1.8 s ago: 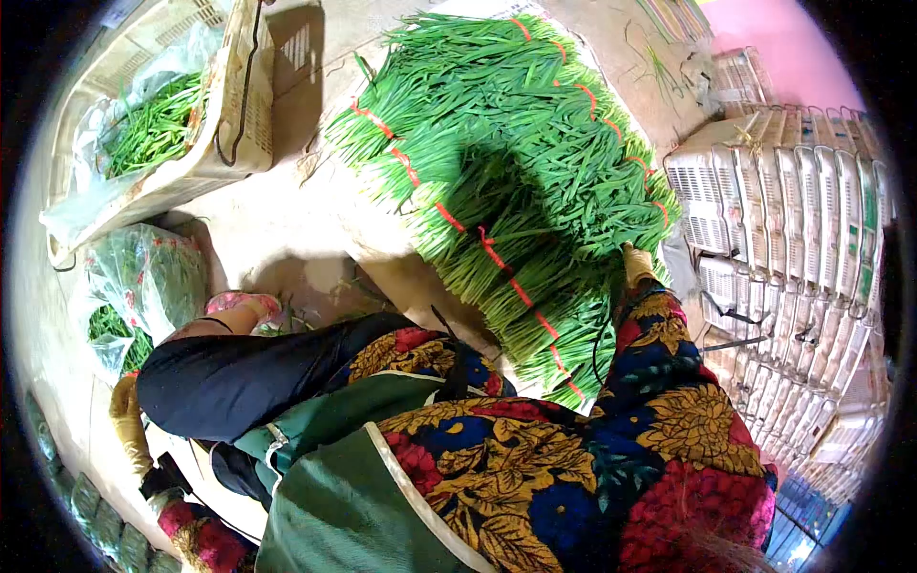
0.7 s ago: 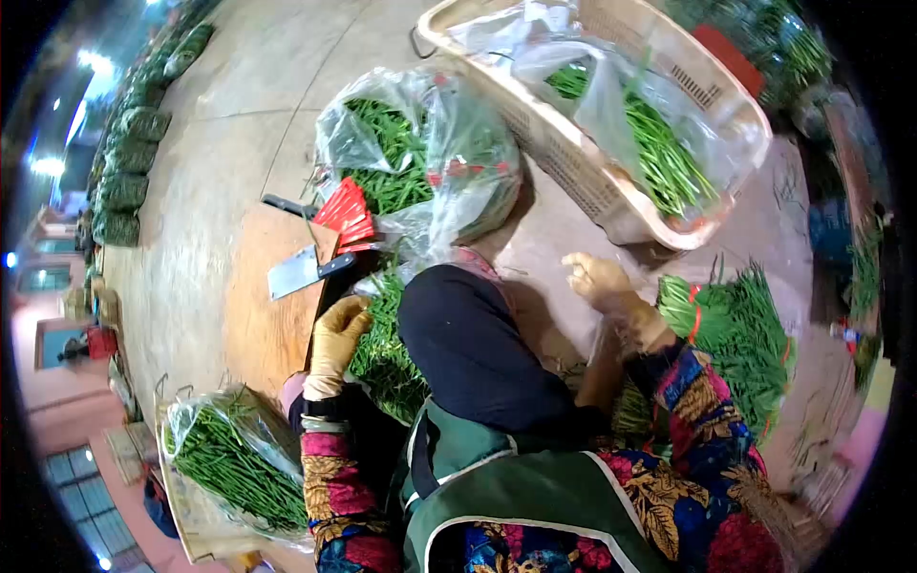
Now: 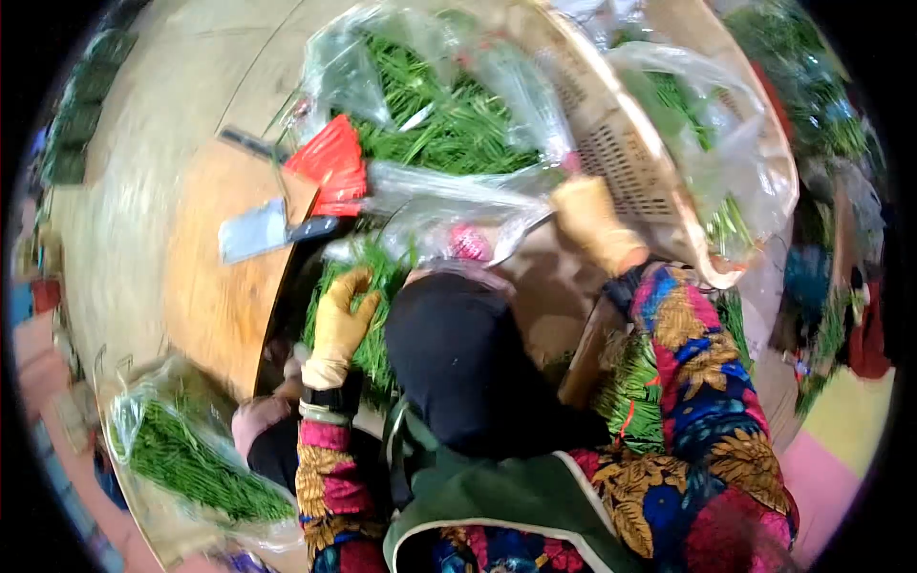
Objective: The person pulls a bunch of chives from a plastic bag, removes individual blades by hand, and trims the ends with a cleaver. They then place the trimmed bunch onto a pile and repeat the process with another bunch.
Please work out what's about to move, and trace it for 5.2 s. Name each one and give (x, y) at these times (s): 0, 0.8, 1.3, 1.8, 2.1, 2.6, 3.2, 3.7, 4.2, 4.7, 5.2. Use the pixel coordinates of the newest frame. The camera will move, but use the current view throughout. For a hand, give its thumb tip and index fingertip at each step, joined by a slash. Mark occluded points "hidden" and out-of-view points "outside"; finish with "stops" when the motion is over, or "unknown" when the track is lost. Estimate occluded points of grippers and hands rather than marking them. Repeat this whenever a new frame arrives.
large clear plastic bag of chives: (201, 458) (201, 458) (212, 469) (207, 467) (202, 468) (197, 476) (202, 478) (189, 496) stops
clear plastic bag of loose chive blades: (437, 129) (411, 118) (334, 140) stops
bunch of long green chives: hidden hidden hidden hidden hidden hidden hidden hidden (203, 405) (194, 441) (196, 435)
left hand: (374, 296)/(367, 272) (285, 502)/(263, 506) (289, 510)/(280, 509) (272, 509)/(273, 510) (275, 507)/(278, 503) (278, 514)/(285, 514) (281, 510)/(279, 509) (270, 539)/(261, 536) (204, 478)/(200, 471) (188, 442)/(191, 418) (198, 411)/(197, 396)
right hand: (568, 199)/(566, 199) (439, 202)/(430, 184) (242, 479)/(229, 481) (259, 474)/(258, 471) (260, 480)/(261, 477) (261, 492)/(258, 492) (189, 471)/(185, 467) (165, 441)/(163, 435) (182, 374)/(164, 384) (173, 415)/(166, 415) (170, 441)/(157, 438)

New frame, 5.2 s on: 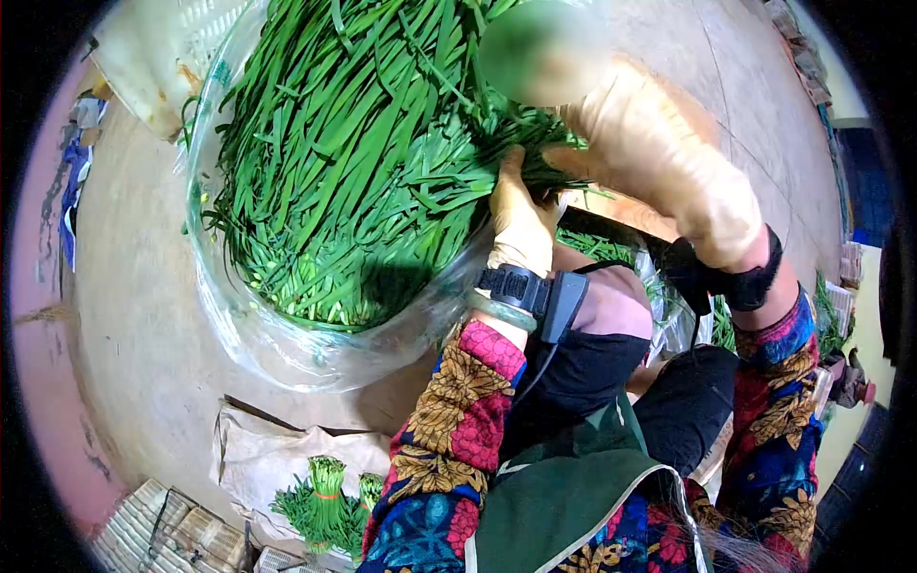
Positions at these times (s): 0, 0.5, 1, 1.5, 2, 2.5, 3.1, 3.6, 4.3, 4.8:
bunch of long green chives: (494, 158) (510, 162) (511, 181) (521, 236) (614, 239) (765, 202) (613, 149) (600, 146) (739, 158) (721, 136)
left hand: (510, 148)/(530, 145) (517, 157)/(532, 154) (499, 161)/(536, 152) (484, 196)/(544, 162) (610, 283)/(696, 229) (781, 249)/(774, 217) (591, 152)/(566, 140) (604, 122)/(592, 133) (751, 169)/(737, 138) (728, 182)/(719, 144)
right hand: (563, 137)/(551, 85) (547, 69)/(541, 62) (526, 138)/(549, 113) (562, 172)/(566, 108) (740, 255)/(780, 157) (763, 283)/(795, 224) (638, 200)/(638, 201) (611, 137)/(602, 141) (732, 172)/(729, 148) (716, 165)/(716, 131)

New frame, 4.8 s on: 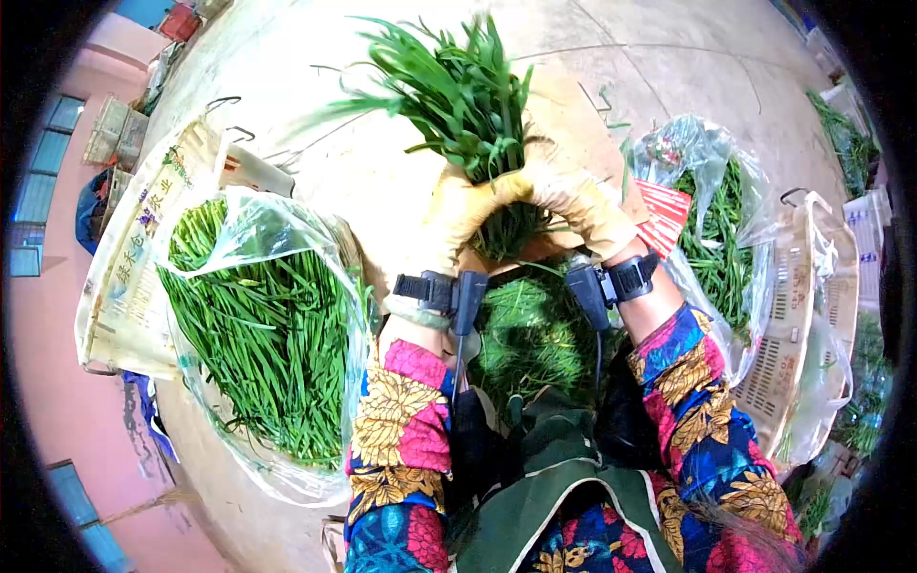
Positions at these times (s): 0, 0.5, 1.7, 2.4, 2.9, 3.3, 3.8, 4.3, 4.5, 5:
bunch of long green chives: (480, 136) (480, 148) (460, 154) (436, 164) (432, 179) (451, 184) (510, 206) (519, 215) (516, 230) (507, 232)
left hand: (534, 183)/(505, 135) (510, 193)/(505, 168) (343, 158)/(352, 138) (295, 169)/(301, 165) (296, 173)/(294, 173) (347, 169)/(295, 156) (542, 225)/(498, 151) (551, 216)/(506, 152) (546, 198)/(502, 145) (508, 165)/(489, 139)
right hand: (484, 190)/(477, 131) (478, 211)/(460, 140) (449, 131)/(442, 113) (442, 126)/(436, 97) (443, 123)/(433, 102) (437, 129)/(426, 107) (501, 156)/(490, 130) (478, 167)/(479, 129) (476, 173)/(483, 122) (481, 184)/(503, 102)

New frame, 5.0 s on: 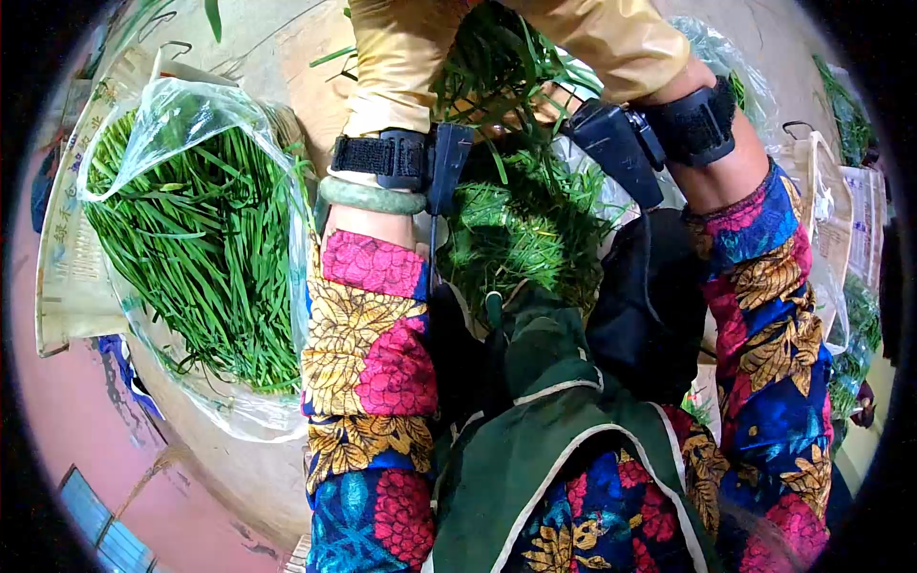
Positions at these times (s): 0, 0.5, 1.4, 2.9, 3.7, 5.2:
bunch of long green chives: (490, 50) (475, 39) (346, 44) (362, 32) (387, 26) outside
left hand: outside outside (314, 15)/outside (312, 7)/outside (332, 10)/outside unknown
right hand: outside (456, 35)/outside (564, 241)/(566, 238) (547, 210)/(549, 196) (560, 131)/(554, 130) (653, 113)/(653, 114)

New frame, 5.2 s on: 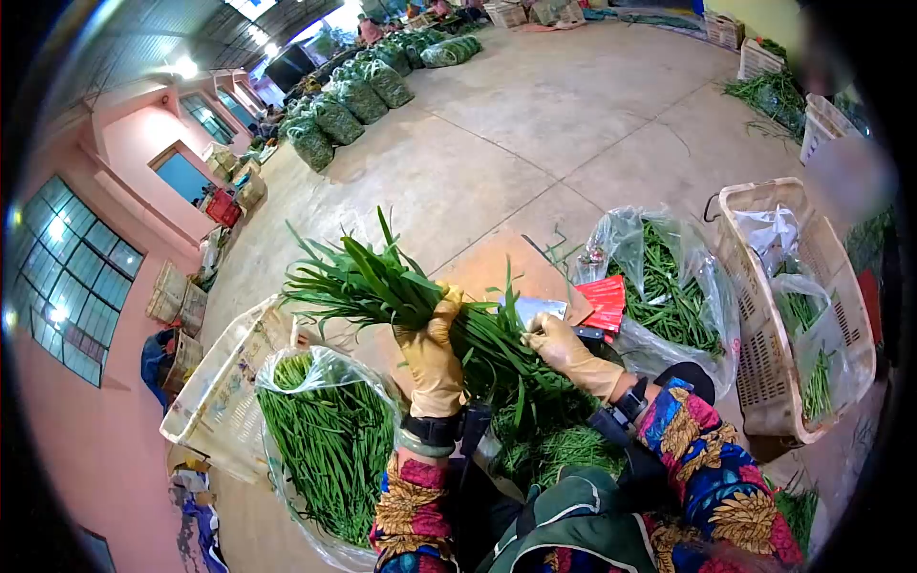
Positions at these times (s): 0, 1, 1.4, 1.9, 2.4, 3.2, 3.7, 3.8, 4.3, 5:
bunch of long green chives: (437, 315) (436, 338) (407, 342) (393, 340) (413, 321) (387, 310) (448, 309) (443, 305) (445, 318) (404, 317)
left hand: (454, 299)/(443, 292) (427, 317)/(437, 310) (393, 323)/(399, 310) (337, 312)/(347, 298) (362, 274)/(375, 261) (298, 285)/(307, 274) (408, 288)/(412, 263) (389, 287)/(398, 264) (383, 279)/(386, 256) (345, 297)/(316, 270)
right hand: (521, 336)/(526, 335) (545, 337)/(535, 327) (534, 343)/(525, 343) (533, 334)/(529, 283) (524, 369)/(507, 357) (530, 389)/(527, 387) (535, 334)/(504, 339) (538, 334)/(512, 341) (539, 352)/(522, 353) (515, 373)/(504, 363)

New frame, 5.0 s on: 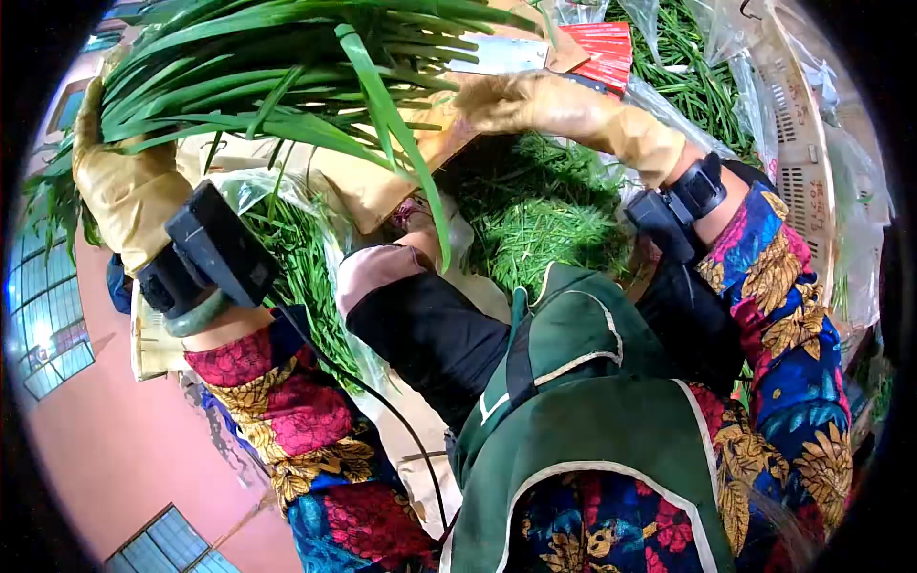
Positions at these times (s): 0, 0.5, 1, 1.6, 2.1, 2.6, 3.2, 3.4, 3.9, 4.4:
bunch of long green chives: (265, 72) (310, 56) (241, 87) (294, 56) (331, 55) (341, 67) (312, 113) (312, 116) (326, 115) (337, 113)
left hand: (145, 88)/(109, 83) (190, 53)/(161, 31) (111, 94)/(118, 70) (247, 49)/(211, 22) (293, 51)/(254, 4) (287, 55)/(252, 27) (243, 97)/(254, 85) (256, 98)/(264, 85) (261, 93)/(268, 80) (281, 90)/(295, 76)
right hand: (481, 125)/(461, 113) (518, 96)/(489, 84) (562, 129)/(565, 129) (489, 100)/(471, 69) (498, 98)/(488, 86) (514, 108)/(472, 89) (484, 139)/(452, 123) (477, 141)/(455, 131) (492, 166)/(465, 135) (501, 207)/(480, 187)

